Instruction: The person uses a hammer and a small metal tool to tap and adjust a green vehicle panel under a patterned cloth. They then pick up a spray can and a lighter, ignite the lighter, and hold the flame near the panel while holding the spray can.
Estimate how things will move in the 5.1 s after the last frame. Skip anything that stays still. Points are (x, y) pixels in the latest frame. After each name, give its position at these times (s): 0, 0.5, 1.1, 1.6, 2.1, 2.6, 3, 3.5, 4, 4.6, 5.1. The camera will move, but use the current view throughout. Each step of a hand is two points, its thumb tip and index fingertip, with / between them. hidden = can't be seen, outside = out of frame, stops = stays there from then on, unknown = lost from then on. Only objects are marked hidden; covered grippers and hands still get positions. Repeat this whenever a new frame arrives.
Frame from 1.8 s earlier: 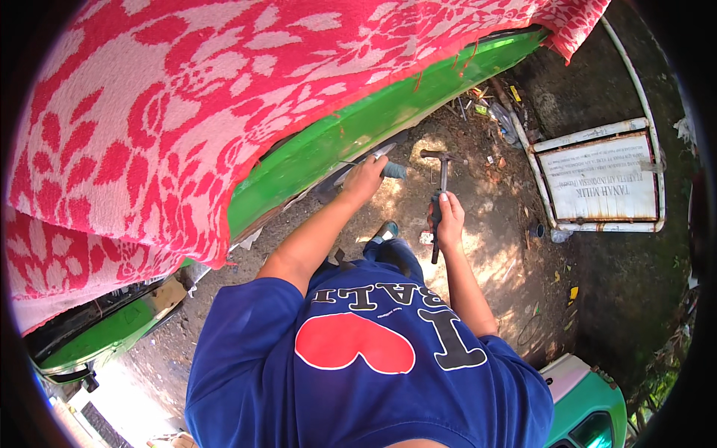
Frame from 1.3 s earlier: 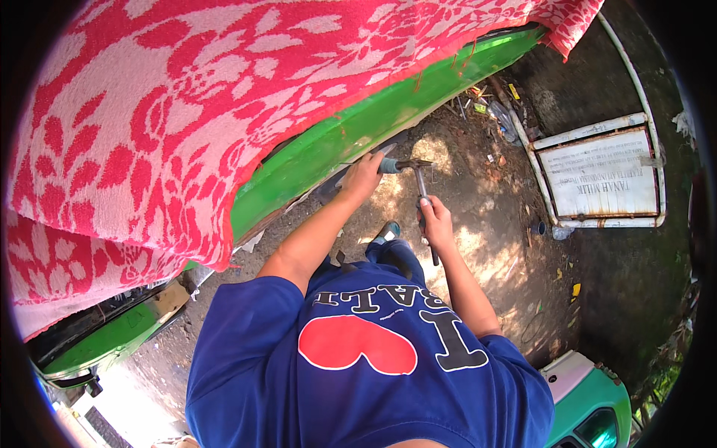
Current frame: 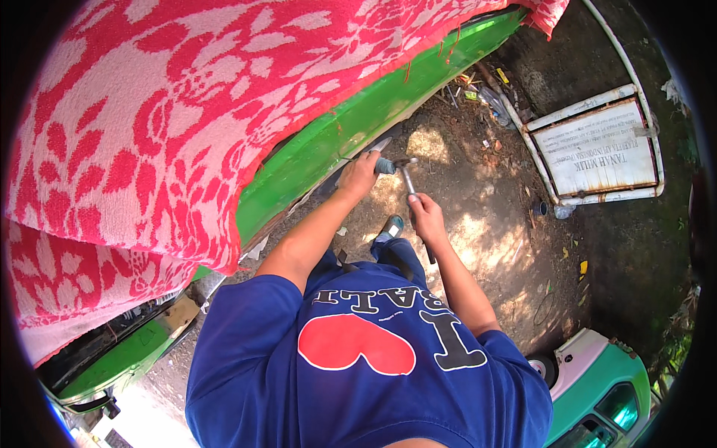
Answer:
hammer with black grip: (412, 195) (438, 197) (434, 190) (432, 193) (433, 191) (424, 189) (431, 189) (451, 183) (448, 185) (434, 188) (397, 193)
screwdriver with teal handle: (376, 165) (377, 167) (378, 165) (378, 160) (378, 159) (377, 163) (374, 163) (366, 178) (361, 185) (357, 172) (355, 163)
left hand: (376, 173)/(376, 156) (376, 175)/(377, 159) (377, 173)/(379, 157) (377, 169)/(376, 153) (378, 166)/(375, 151) (377, 166)/(375, 152) (372, 170)/(373, 155) (369, 185)/(365, 167) (363, 191)/(362, 173) (360, 178)/(359, 163) (361, 170)/(360, 157)
right hand: (410, 195)/(408, 199) (438, 197)/(431, 203) (435, 190)/(429, 196) (434, 193)/(428, 198) (433, 194)/(425, 197) (425, 187)/(419, 194) (432, 189)/(425, 196) (453, 183)/(446, 190) (448, 186)/(444, 195) (434, 190)/(431, 197) (396, 197)/(398, 192)

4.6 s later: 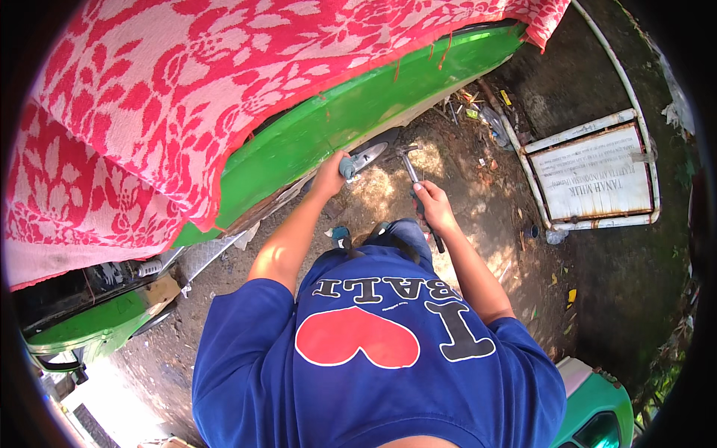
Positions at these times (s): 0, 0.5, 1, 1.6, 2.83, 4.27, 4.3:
hammer with black grip: (417, 186) (380, 186) (398, 183) (406, 175) (412, 181) stops
screwdriver with teal handle: (345, 166) (344, 157) (341, 153) (351, 163) (350, 153) (357, 178) (356, 177)
left hand: (348, 173)/(348, 158) (349, 165)/(350, 152) (349, 157)/(346, 145) (354, 170)/(353, 157) (353, 158)/(351, 145) (356, 181)/(361, 168) (355, 180)/(360, 167)
right hand: (416, 186)/(413, 194) (378, 190)/(381, 187) (392, 187)/(391, 185) (401, 175)/(400, 180) (409, 185)/(408, 189) (409, 188)/(412, 179) (409, 188)/(412, 179)

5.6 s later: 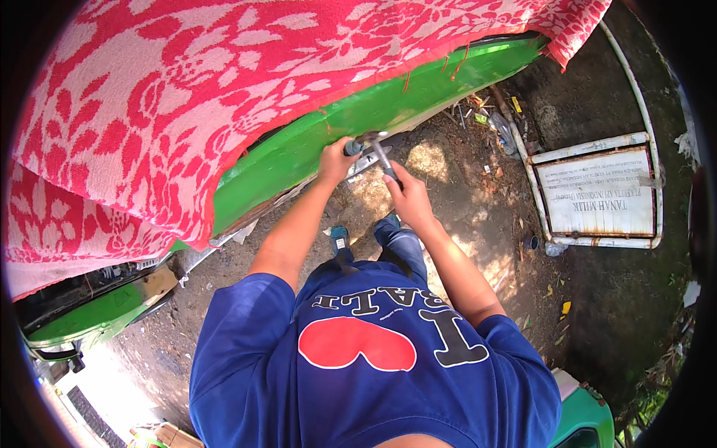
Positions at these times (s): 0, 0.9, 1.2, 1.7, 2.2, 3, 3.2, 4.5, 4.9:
hammer with black grip: (390, 172) (414, 189) (411, 190) (409, 190) (369, 189) (405, 194) (409, 195) (423, 194) (430, 186)
screwdriver with teal handle: (350, 148) (352, 186) (351, 179) (346, 170) (334, 161) (350, 181) (353, 179) (373, 157) (382, 152)
left hand: (361, 152)/(354, 141) (352, 190)/(357, 176) (351, 183)/(355, 168) (357, 171)/(351, 161) (342, 167)/(337, 156) (352, 186)/(354, 170) (351, 186)/(358, 169) (368, 166)/(368, 150) (376, 159)/(373, 144)
right hand: (386, 178)/(389, 161) (409, 195)/(412, 184) (406, 197)/(410, 185) (404, 196)/(409, 184) (369, 196)/(371, 181) (400, 201)/(403, 186) (405, 202)/(408, 189) (421, 199)/(423, 188) (426, 189)/(428, 179)

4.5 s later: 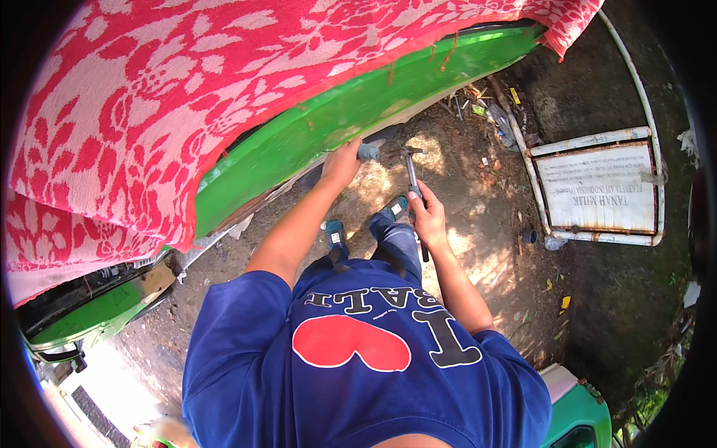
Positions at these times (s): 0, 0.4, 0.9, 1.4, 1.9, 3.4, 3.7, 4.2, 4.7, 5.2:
hammer with black grip: (413, 188) (421, 180) (418, 163) (434, 154) (416, 161) (415, 192) (415, 194) (413, 192) stops
screwdriver with teal handle: (362, 151) (372, 145) (375, 139) (376, 139) (372, 138) (350, 169) (346, 173) (343, 173) stops
left hand: (357, 160)/(357, 143) (366, 153)/(363, 138) (370, 148)/(365, 133) (369, 147)/(365, 135) (366, 147)/(364, 134) (348, 177)/(349, 156) (343, 182)/(346, 159) (342, 182)/(344, 159) stops
right hand: (411, 194)/(414, 182) (416, 183)/(419, 173) (416, 161)/(417, 151) (434, 147)/(431, 141) (418, 158)/(416, 152) (417, 190)/(418, 179) (416, 194)/(417, 182) (413, 193)/(415, 180) stops

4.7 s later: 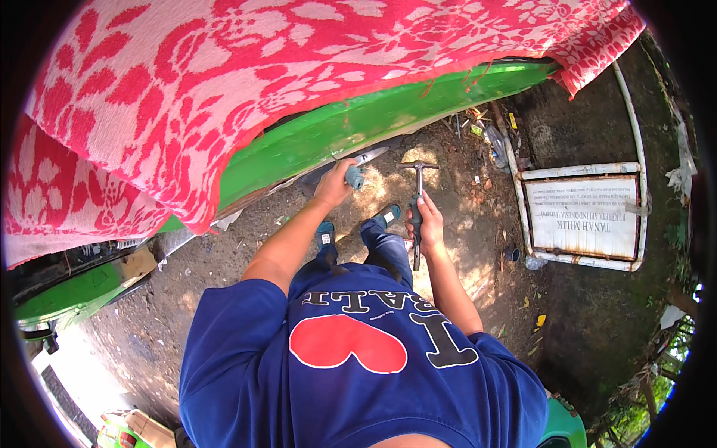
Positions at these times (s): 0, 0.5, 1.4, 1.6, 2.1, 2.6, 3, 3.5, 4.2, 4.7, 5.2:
hammer with black grip: (419, 199) (419, 199) (378, 194) (384, 196) (405, 196) (409, 200) stops
screwdriver with teal handle: (351, 175) (351, 175) (347, 163) (334, 179) (350, 178) (353, 174) (354, 175) (358, 168) (363, 166) stops
left hand: (352, 180)/(353, 162) (354, 181)/(355, 163) (354, 169)/(349, 156) (341, 183)/(334, 172) (360, 179)/(354, 166) (363, 176)/(358, 163) (364, 176)/(358, 164) (360, 172)/(360, 158) stops
right hand: (420, 200)/(420, 189) (419, 200)/(420, 189) (376, 200)/(380, 177) (382, 200)/(385, 179) (401, 202)/(406, 184) (405, 205)/(411, 187) (404, 205)/(410, 188) (404, 205)/(408, 185) (404, 204)/(408, 186) (406, 208)/(410, 189) (407, 208)/(412, 192)

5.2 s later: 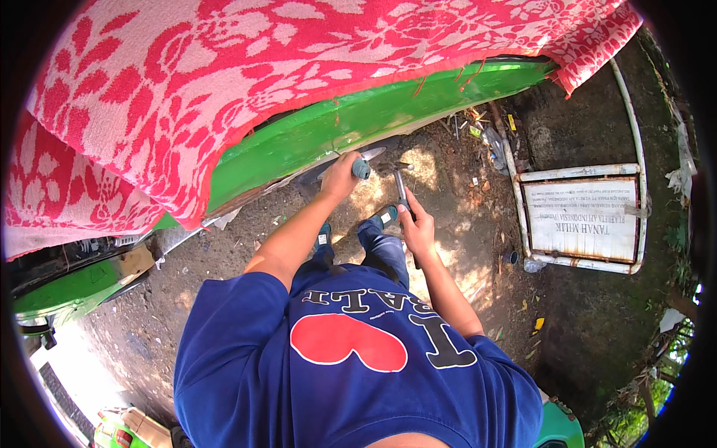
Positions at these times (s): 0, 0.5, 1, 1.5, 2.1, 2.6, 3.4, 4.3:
hammer with black grip: (403, 202) (404, 201) (403, 200) (389, 187) (395, 184) (416, 182) (418, 190) (418, 195)
screwdriver with teal handle: (358, 167) (357, 169) (357, 169) (360, 164) (358, 152) (362, 151) (359, 177) (366, 166)
left hand: (357, 170)/(358, 157) (356, 172)/(358, 159) (356, 171)/(358, 159) (360, 167)/(360, 154) (360, 156)/(357, 145) (366, 156)/(361, 145) (358, 182)/(361, 167) (362, 171)/(365, 159)
right hand: (400, 208)/(405, 191) (401, 206)/(407, 187) (401, 206)/(406, 186) (392, 193)/(398, 170) (392, 190)/(398, 168) (410, 182)/(419, 164) (413, 195)/(420, 176) (414, 202)/(421, 183)

